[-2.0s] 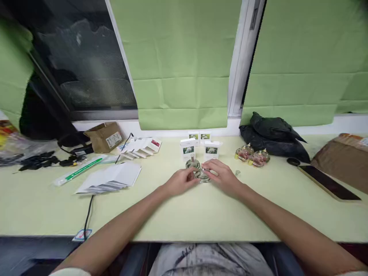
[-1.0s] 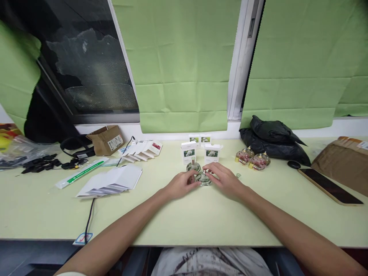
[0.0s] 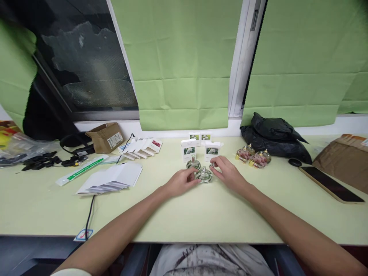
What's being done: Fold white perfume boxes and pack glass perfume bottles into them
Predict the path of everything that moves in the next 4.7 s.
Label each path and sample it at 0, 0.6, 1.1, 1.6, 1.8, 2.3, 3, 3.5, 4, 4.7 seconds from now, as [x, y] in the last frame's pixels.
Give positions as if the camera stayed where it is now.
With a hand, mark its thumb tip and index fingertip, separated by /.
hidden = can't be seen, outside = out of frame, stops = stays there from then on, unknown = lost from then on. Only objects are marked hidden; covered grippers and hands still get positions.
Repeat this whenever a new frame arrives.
round glass perfume bottle: [204, 176] [203, 177] [202, 176] [203, 176] [203, 176] [204, 177] [215, 165] stops
small silver bottle cap: [212, 166] [205, 167] [204, 169] [204, 169] [204, 169] [204, 169] hidden hidden hidden hidden
left hand: [200, 181]/[199, 176] [201, 181]/[200, 176] [201, 180]/[200, 176] [200, 181]/[200, 177] [200, 180]/[200, 176] [200, 180]/[200, 176] [185, 161]/[182, 157] [184, 161]/[189, 156] [184, 163]/[187, 161] [184, 162]/[192, 155]
right hand: [213, 168]/[210, 165] [207, 172]/[204, 165] [206, 175]/[204, 166] [206, 176]/[202, 168] [206, 175]/[203, 168] [206, 176]/[203, 168] [217, 164]/[216, 155] [213, 167]/[209, 159] [202, 182]/[194, 171] [205, 178]/[201, 177]

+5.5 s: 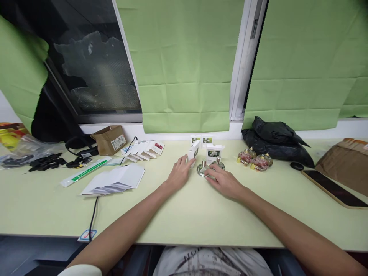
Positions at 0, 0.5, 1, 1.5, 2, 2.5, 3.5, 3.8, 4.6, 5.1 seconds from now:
round glass perfume bottle: [203, 170] [204, 172] [205, 173] [209, 171] [214, 160] [213, 163] [208, 165] [206, 167] [205, 168] [203, 168]
white perfume box with green picture: [194, 151] [196, 156] [196, 161] [198, 163] [202, 174] [207, 174] stops
left hand: [187, 168]/[196, 160] [193, 167]/[189, 155] [191, 168]/[192, 159] [190, 169]/[196, 160] [190, 173]/[200, 170] [192, 178]/[202, 173] [194, 180]/[203, 178] [194, 179]/[201, 177] [193, 179]/[201, 175] [199, 180]/[197, 163]
right hand: [209, 178]/[206, 176] [211, 178]/[210, 175] [207, 177]/[206, 165] [211, 170]/[214, 170] [221, 164]/[222, 158] [219, 166]/[219, 159] [215, 168]/[215, 160] [214, 170]/[214, 163] [211, 172]/[211, 164] [210, 170]/[206, 163]

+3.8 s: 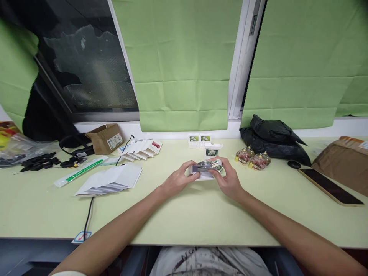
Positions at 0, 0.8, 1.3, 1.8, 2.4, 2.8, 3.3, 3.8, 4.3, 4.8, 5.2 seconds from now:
left hand: [192, 178]/[199, 176] [191, 178]/[199, 175] [197, 179]/[195, 163] [202, 177]/[202, 172] [203, 176]/[202, 172] [202, 176]/[202, 172] [202, 176]/[202, 173] [201, 177]/[197, 165] [200, 179]/[192, 164] [199, 178]/[200, 169] [200, 179]/[199, 169]
right hand: [212, 169]/[212, 162] [209, 172]/[210, 163] [208, 170]/[205, 162] [208, 167]/[202, 160] [215, 166]/[208, 158] [209, 173]/[205, 162] [207, 175]/[203, 171] [209, 179]/[206, 174] [207, 177]/[204, 168] [208, 174]/[209, 160] [209, 174]/[210, 159]

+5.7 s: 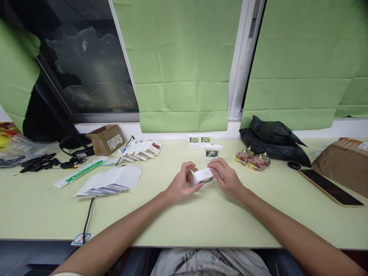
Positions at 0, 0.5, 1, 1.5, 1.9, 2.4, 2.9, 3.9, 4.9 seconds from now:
white perfume box with green picture: [203, 177] [204, 182] [200, 179] [200, 180] [200, 180] [202, 181] [202, 179] [202, 180] [180, 157]
left hand: [202, 185]/[197, 167] [208, 198]/[209, 172] [206, 191]/[203, 168] [208, 193]/[203, 171] [208, 193]/[205, 169] [208, 199]/[206, 169] [205, 197]/[205, 167] [201, 182]/[200, 171] [179, 164]/[176, 163]
right hand: [213, 170]/[207, 169] [214, 170]/[208, 171] [211, 171]/[207, 168] [207, 175]/[206, 171] [207, 176]/[206, 167] [206, 180]/[208, 169] [208, 173]/[208, 173] [208, 174]/[205, 170] [222, 158]/[223, 154]

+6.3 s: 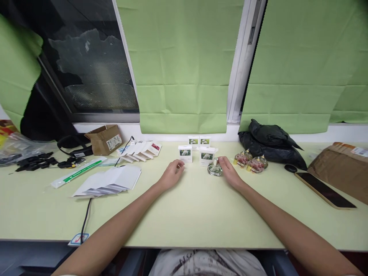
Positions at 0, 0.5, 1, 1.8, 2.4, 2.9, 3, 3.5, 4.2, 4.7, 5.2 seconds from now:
round glass perfume bottle: [215, 169] [215, 168] [214, 168] [208, 174] [209, 174] [210, 173] [211, 171] [212, 171] [219, 155] [206, 168] [203, 171]
white perfume box with green picture: [207, 156] [205, 157] [199, 158] [197, 160] [195, 165] [197, 174] [197, 174] [194, 171] [201, 172] [204, 177] [203, 180]
left hand: [183, 167]/[184, 165] [189, 173]/[190, 169] [194, 176]/[196, 168] [196, 172]/[195, 163] [196, 174]/[192, 170] [197, 181]/[193, 172] [198, 183]/[191, 171] [192, 174]/[189, 161] [191, 177]/[199, 174] [192, 181]/[199, 177] [198, 183]/[201, 176]
right hand: [219, 160]/[216, 162] [209, 172]/[215, 157] [209, 171]/[209, 161] [204, 179]/[200, 170] [206, 178]/[203, 169] [206, 179]/[203, 170] [207, 177]/[204, 170] [211, 170]/[211, 168] [226, 157]/[228, 153] [213, 169]/[211, 162] [208, 174]/[204, 160]

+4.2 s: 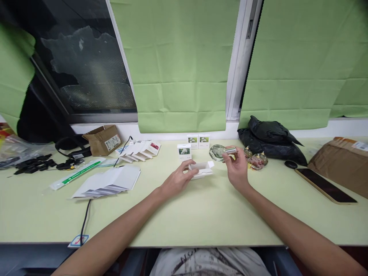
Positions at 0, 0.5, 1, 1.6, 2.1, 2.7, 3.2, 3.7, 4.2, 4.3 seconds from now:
round glass perfume bottle: [218, 153] [204, 167] [201, 170] [201, 169] [199, 168] hidden hidden hidden hidden hidden
white perfume box with green picture: [201, 170] [203, 175] [203, 178] stops
left hand: [191, 176]/[198, 173] [192, 179]/[199, 175] [198, 181]/[200, 174] [200, 180]/[201, 176] [201, 179]/[200, 177] [201, 180]/[203, 173] [201, 180]/[202, 174] stops
right hand: [225, 155]/[227, 151] [213, 167]/[210, 161] [208, 172]/[203, 158] [209, 169]/[206, 158] [211, 170]/[203, 161] [207, 173]/[200, 165] [208, 172]/[201, 167] [206, 171]/[202, 167] [209, 173]/[203, 173] [208, 175]/[203, 174]

